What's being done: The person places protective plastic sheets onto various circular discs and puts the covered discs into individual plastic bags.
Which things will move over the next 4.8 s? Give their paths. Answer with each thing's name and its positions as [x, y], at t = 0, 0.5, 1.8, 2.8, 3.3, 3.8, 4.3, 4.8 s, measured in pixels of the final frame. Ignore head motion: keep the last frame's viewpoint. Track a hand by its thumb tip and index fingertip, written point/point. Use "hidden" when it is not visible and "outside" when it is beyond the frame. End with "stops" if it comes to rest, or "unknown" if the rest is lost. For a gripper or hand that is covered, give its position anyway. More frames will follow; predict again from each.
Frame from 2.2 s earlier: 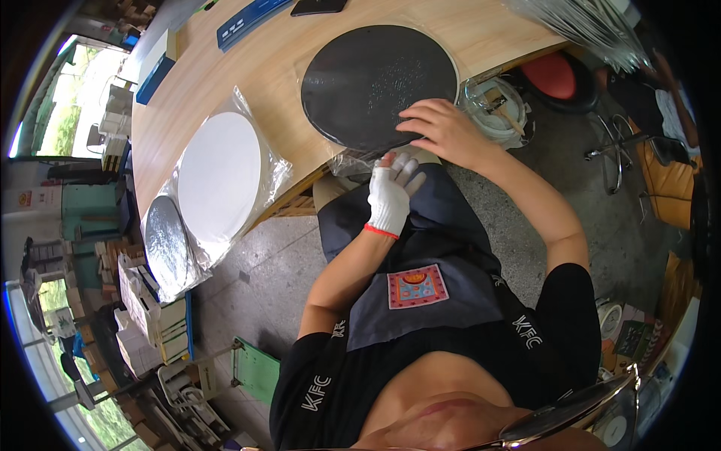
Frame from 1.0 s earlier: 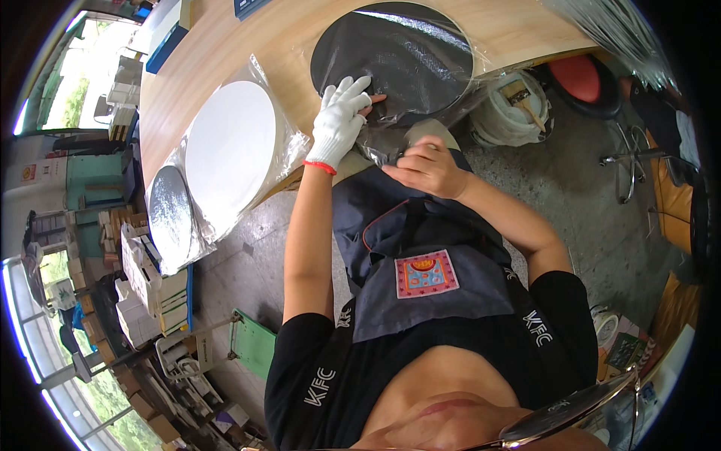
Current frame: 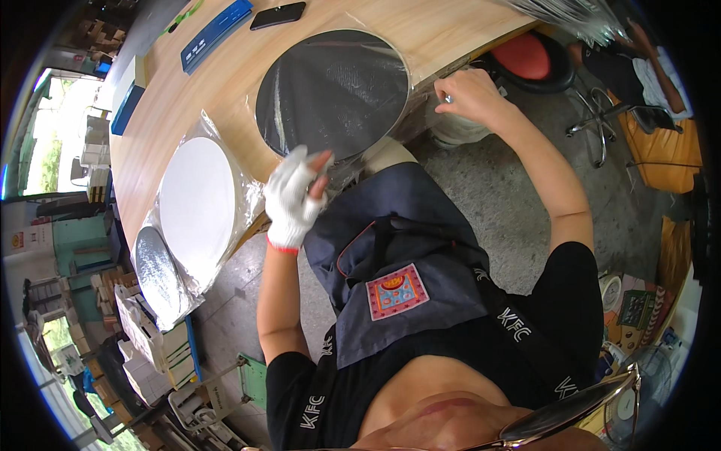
black disc in clear plastic bag: [332, 95] [331, 94] [333, 101] [329, 104] [336, 82] hidden outside outside
left hand: [327, 174]/[324, 154] [368, 122]/[370, 99] [298, 189]/[310, 196] [303, 184]/[311, 179] [309, 185]/[332, 178] [357, 175]/[371, 176] [372, 174]/[385, 176] [377, 178]/[388, 175]
right hand: [444, 114]/[444, 93] [450, 102]/[441, 96] [429, 90]/[431, 90] [399, 115]/[399, 83] [387, 93]/[384, 93] unknown

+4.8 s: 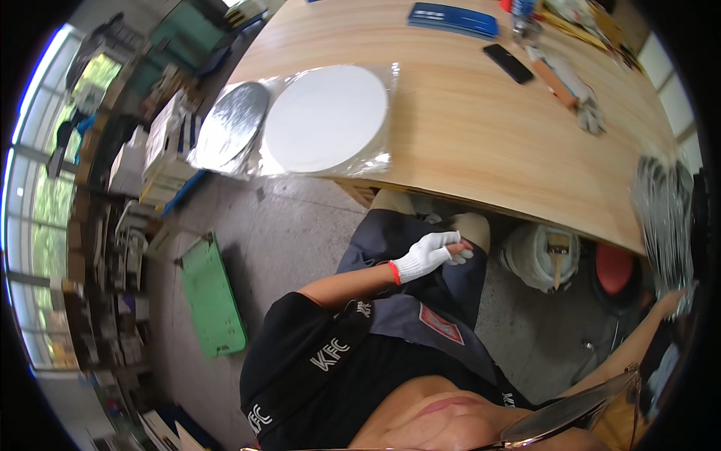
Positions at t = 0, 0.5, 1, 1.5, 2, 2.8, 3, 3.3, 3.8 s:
white discs in clear plastic bag: [327, 118] [327, 118] [323, 122] [320, 122] [385, 121] [365, 116] [370, 121] stops
left hand: [459, 245]/[465, 249] [357, 193]/[361, 182] [328, 174]/[329, 157] [343, 158]/[345, 148] [366, 121]/[378, 102] [369, 126]/[370, 98] [378, 132]/[383, 105] [376, 130]/[379, 103] [382, 136]/[386, 104]
right hand: [675, 264]/[671, 264] [404, 158]/[405, 146] [395, 149]/[404, 144] [401, 120]/[403, 113] [451, 68]/[439, 65] [434, 137]/[426, 107] [394, 156]/[400, 142] [414, 186]/[404, 184] [356, 186]/[357, 176]

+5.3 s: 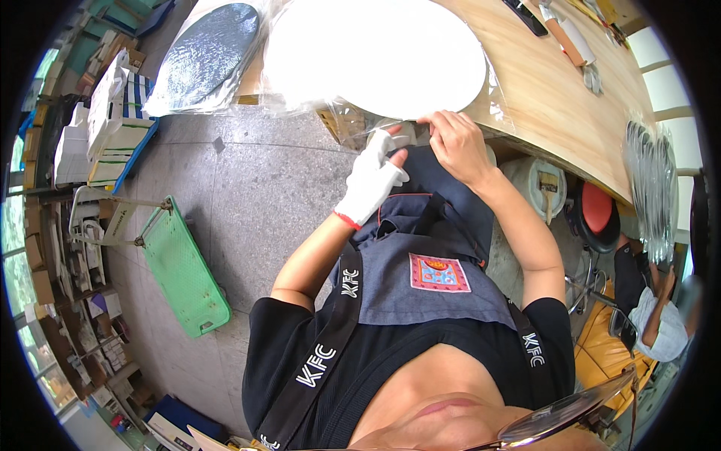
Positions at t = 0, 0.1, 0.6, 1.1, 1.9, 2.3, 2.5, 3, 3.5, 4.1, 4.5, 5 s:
white discs in clear plastic bag: [406, 56] [403, 55] [402, 54] [403, 54] [402, 56] [405, 45] [405, 44] [490, 66] [519, 81] [511, 81] stops
white round disc: hidden hidden hidden hidden hidden [399, 79] [404, 94] [491, 152] [587, 163] [596, 144] stops
black round sheets in clear plastic bag: [206, 56] [206, 56] [206, 56] [206, 56] [206, 56] [206, 56] [206, 56] [206, 56] [206, 56] [206, 56] [207, 51] [228, 41]
left hand: [404, 154]/[399, 130] [392, 136]/[389, 121] [400, 119]/[400, 108] [398, 117]/[403, 110] [397, 121]/[401, 110] [390, 125]/[399, 118] [389, 133]/[395, 122] [456, 157]/[468, 149] [491, 125]/[490, 119] [278, 86]/[274, 69] [214, 78]/[215, 78] [254, 11]/[262, 6]
right hand: [434, 133]/[424, 120] [430, 123]/[419, 106] [416, 108]/[414, 98] [418, 109]/[415, 98] [414, 115]/[412, 98] [425, 152]/[417, 136] [457, 175]/[469, 170] [530, 195]/[521, 183] [594, 220]/[591, 212] [554, 190]/[547, 195] [513, 181]/[506, 183] [476, 159]/[467, 154]

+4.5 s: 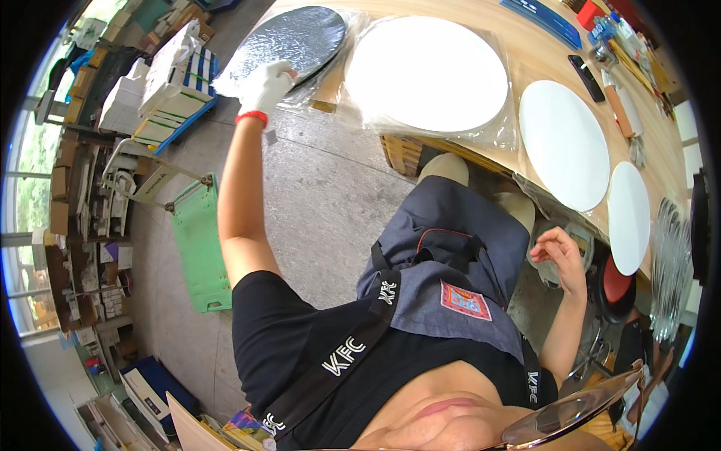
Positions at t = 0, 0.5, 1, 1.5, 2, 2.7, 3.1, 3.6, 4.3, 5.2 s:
black round sheets in clear plastic bag: [287, 47] [312, 44] [421, 109] [422, 100] [424, 100] [421, 100] [423, 103] stops
left hand: [291, 76]/[291, 76] [346, 23]/[353, 20] [437, 106]/[444, 79] [461, 107]/[472, 83] [461, 109]/[474, 84] [459, 106]/[471, 81] [461, 106]/[474, 80] [462, 105]/[473, 80] [465, 106]/[475, 79] [442, 223]/[451, 210]
right hand: [547, 241]/[540, 242] [521, 216]/[514, 209] [510, 110]/[511, 104] [517, 122]/[517, 116] [523, 159]/[533, 128] [464, 156]/[470, 125] [474, 193]/[474, 171] [429, 211]/[419, 199] [398, 185]/[408, 175] [475, 186]/[471, 180]

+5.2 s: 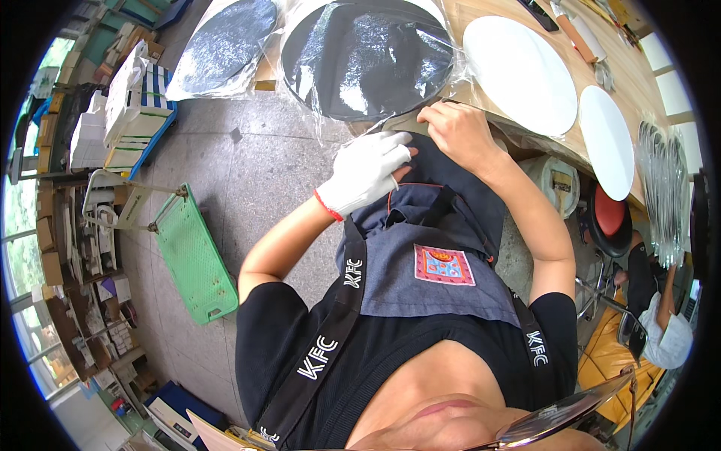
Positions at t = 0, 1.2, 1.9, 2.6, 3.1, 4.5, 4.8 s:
black round sheets in clear plastic bag: [367, 58] [363, 52] [362, 36] [362, 37] [362, 37] [363, 42] [364, 44]
left hand: [405, 169]/[411, 154] [370, 121]/[369, 107] [353, 92]/[352, 86] [356, 90]/[356, 86] [359, 94]/[358, 91] [354, 95]/[359, 87] [365, 100]/[367, 93]
right hand: [431, 126]/[426, 121] [382, 105]/[374, 93] [384, 89]/[375, 75] [384, 89]/[376, 75] [384, 89]/[375, 75] [386, 101]/[370, 71] [381, 94]/[371, 71]

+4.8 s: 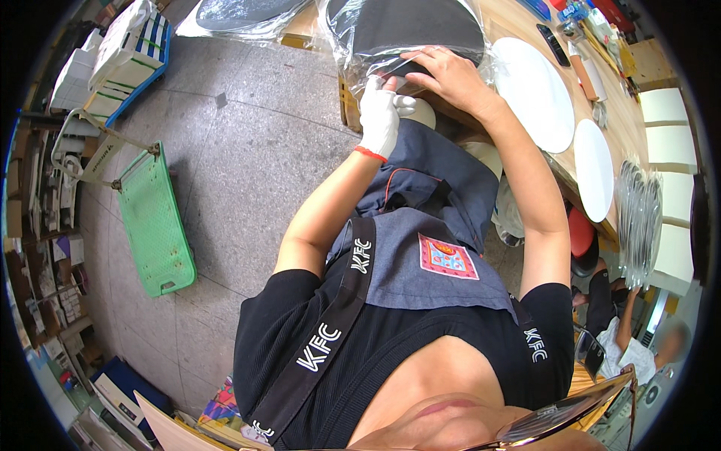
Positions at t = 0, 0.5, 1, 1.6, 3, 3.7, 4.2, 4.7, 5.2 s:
black round sheets in clear plastic bag: [406, 27] [404, 28] [405, 27] [405, 29] [406, 27] [439, 21] stops
left hand: [390, 79]/[391, 73] [399, 79]/[396, 73] [399, 79]/[397, 71] [400, 80]/[396, 73] [395, 71]/[399, 62] [427, 71]/[433, 55] [418, 57]/[429, 56] [410, 77]/[422, 66] [412, 83]/[426, 70]
right hand: [410, 76]/[405, 53] [415, 69]/[408, 53] [412, 74]/[409, 54] [411, 76]/[410, 55] [424, 83]/[406, 63] [470, 78]/[468, 73] [463, 94]/[463, 77] [460, 88]/[461, 75] [457, 84]/[458, 80]

